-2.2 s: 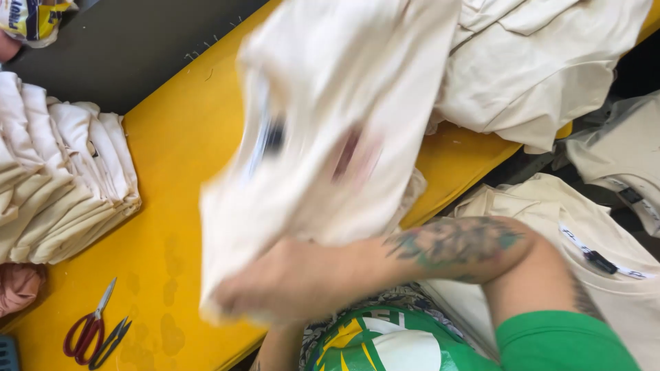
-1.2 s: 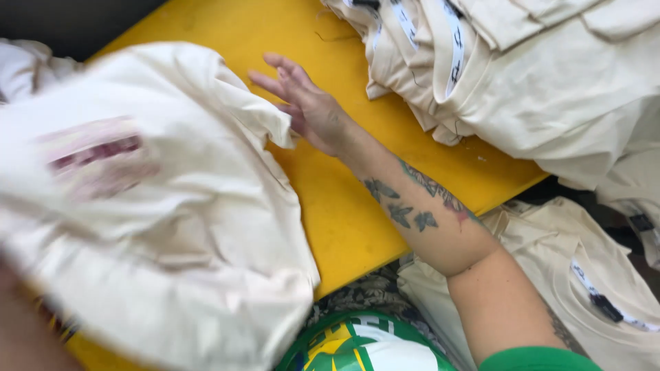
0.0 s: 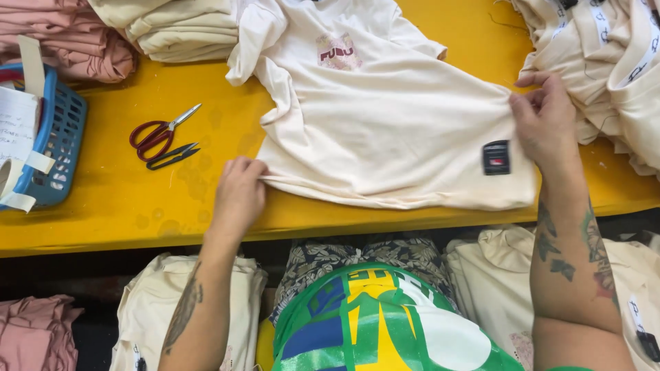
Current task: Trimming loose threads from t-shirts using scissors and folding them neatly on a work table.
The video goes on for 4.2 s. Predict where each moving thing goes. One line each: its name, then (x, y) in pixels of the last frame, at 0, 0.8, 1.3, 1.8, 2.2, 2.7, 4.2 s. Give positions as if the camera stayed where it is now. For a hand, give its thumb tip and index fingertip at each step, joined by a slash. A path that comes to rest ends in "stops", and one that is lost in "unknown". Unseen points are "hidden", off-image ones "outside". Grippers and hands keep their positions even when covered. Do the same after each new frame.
cream FUBU t-shirt: (376, 118) (323, 20) (347, 93) (350, 91) (349, 73) (343, 56) (347, 74)
left hand: (257, 183)/(266, 176) (88, 58)/(105, 54) (223, 185)/(227, 182) (240, 166)/(228, 165) (209, 141)/(206, 136) (194, 115)/(199, 110) (188, 156)/(178, 144)
right hand: (509, 101)/(518, 89) (559, 69)/(571, 21) (493, 146)/(489, 139) (476, 134)/(492, 122) (517, 79)/(523, 70) (517, 55)/(508, 67) (414, 124)/(419, 106)

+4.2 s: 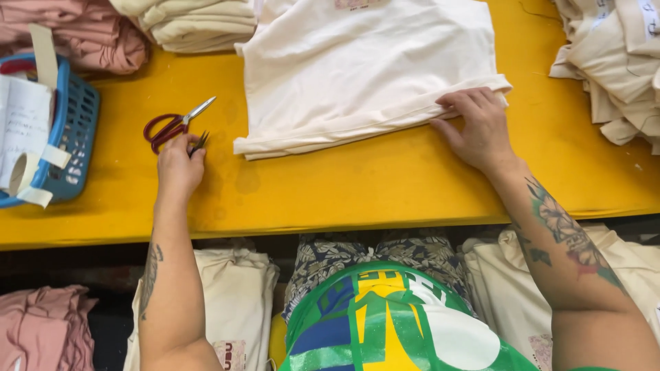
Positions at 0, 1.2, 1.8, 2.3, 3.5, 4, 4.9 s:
black thread snips: (198, 144) (443, 107) (422, 105) (378, 118) (403, 122) (256, 119) (193, 147)
left hand: (202, 149)/(193, 136) (430, 114)/(434, 102) (412, 115)/(416, 98) (383, 121)/(383, 101) (394, 130)/(401, 119) (266, 123)/(261, 104) (255, 172)/(252, 167)
right hand: (434, 119)/(441, 101) (446, 99)/(449, 99) (441, 106)/(445, 104) (439, 97)/(441, 96) (409, 98)/(407, 103) (418, 94)/(419, 92) (393, 130)/(392, 128)

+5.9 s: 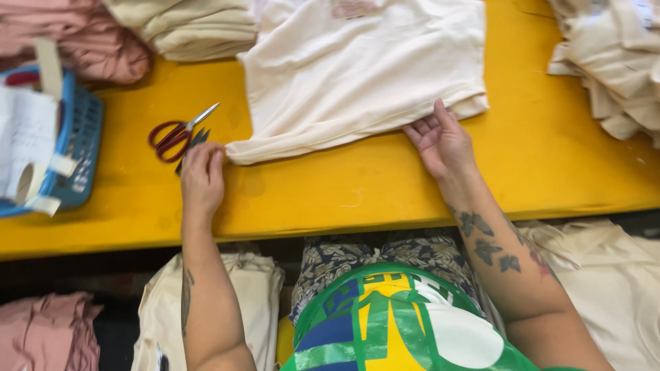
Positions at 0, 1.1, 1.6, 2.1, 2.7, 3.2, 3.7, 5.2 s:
red-handled scissors: (183, 131) (186, 112) (351, 126) (338, 137) (338, 139) (337, 138) (343, 134) (352, 130)
left hand: (214, 152)/(218, 149) (207, 124)/(195, 125) (347, 151)/(340, 119) (328, 165)/(329, 129) (320, 160)/(327, 131) (321, 156)/(328, 131) (327, 155)/(332, 127) (337, 154)/(341, 125)
right hand: (435, 102)/(433, 98) (389, 127)/(400, 106) (379, 119)/(388, 100) (381, 121)/(391, 102) (373, 128)/(383, 109) (375, 125)/(383, 110) (381, 117)/(387, 109) (393, 107)/(401, 98)

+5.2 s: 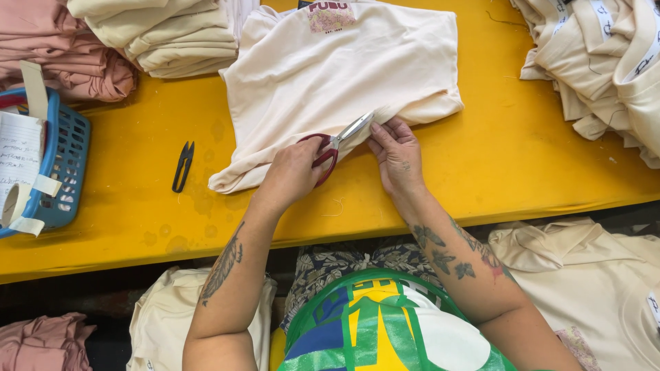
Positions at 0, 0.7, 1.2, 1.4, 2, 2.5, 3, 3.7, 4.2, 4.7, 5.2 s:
red-handled scissors: (333, 145) (226, 366) (292, 151) (272, 140) (321, 140) (324, 143) (326, 145) (329, 139) (335, 139) (342, 127) (327, 135)
left hand: (319, 169)/(322, 141) (273, 349)/(292, 312) (291, 162)/(285, 153) (273, 155)/(265, 146) (307, 161)/(311, 138) (310, 165)/(317, 143) (308, 164)/(315, 147) (314, 162)/(321, 135) (318, 162)/(324, 141) (346, 144)/(340, 132) (322, 156)/(319, 137)
right hand: (371, 123)/(378, 114) (388, 119)/(391, 114) (387, 120)/(393, 109) (376, 125)/(384, 112) (364, 131)/(373, 116) (361, 131)/(369, 119) (372, 124)/(375, 117) (368, 125)/(376, 114) (367, 125)/(375, 112) (366, 130)/(370, 112) (377, 121)/(382, 113)

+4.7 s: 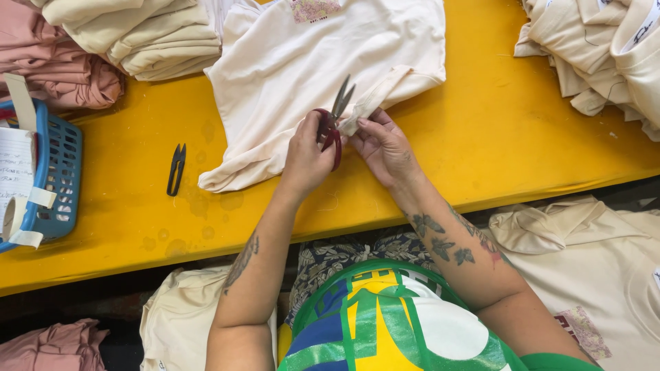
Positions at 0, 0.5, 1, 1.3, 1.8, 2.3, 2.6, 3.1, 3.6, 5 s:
red-handled scissors: (332, 120) (318, 129) (315, 141) (320, 136) (324, 133) (331, 118) (330, 130) (310, 148) (320, 138) (327, 131)
left hand: (337, 137)/(330, 125) (314, 151)/(310, 132) (307, 166)/(308, 141) (310, 161)/(311, 137) (311, 159)/(314, 138) (333, 139)/(327, 124) (326, 143)/(324, 130) (303, 170)/(302, 148) (313, 160)/(314, 138) (317, 155)/(318, 139)
right hand: (356, 122)/(359, 103) (367, 111)/(372, 102) (359, 115)/(366, 101) (356, 119)/(363, 103) (355, 120)/(362, 104) (355, 119)/(360, 101) (372, 111)/(374, 103) (364, 114)/(375, 98) (360, 118)/(367, 100) (355, 120)/(364, 100)

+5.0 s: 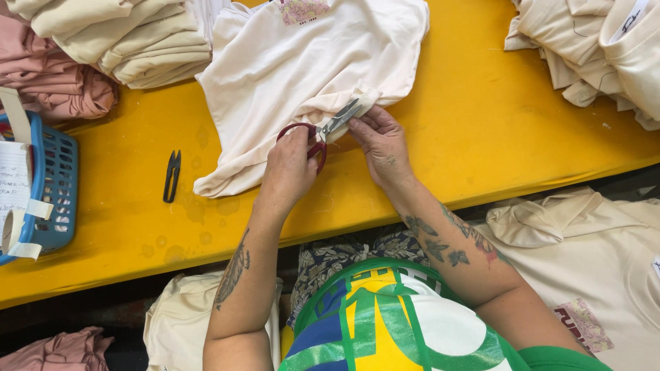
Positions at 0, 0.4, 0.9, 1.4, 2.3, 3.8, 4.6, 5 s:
cream FUBU t-shirt: (309, 72) (308, 71) (307, 69) (307, 70) (308, 69) (357, 98) (359, 82) (349, 77)
red-handled scissors: (320, 133) (312, 130) (318, 130) (321, 132) (320, 130) (282, 125) (259, 78) (293, 144)
left hand: (311, 158)/(311, 141) (309, 152)/(305, 134) (313, 157)/(310, 133) (311, 157)/(311, 137) (312, 154)/(310, 131) (288, 147)/(289, 130) (264, 91)/(261, 94) (278, 167)/(286, 141)
right hand: (347, 121)/(355, 101) (344, 122)/(356, 91) (339, 125)/(349, 97) (340, 125)/(349, 100) (340, 126)/(348, 103) (373, 165)/(376, 152) (358, 143)/(356, 136) (352, 146)/(348, 143)

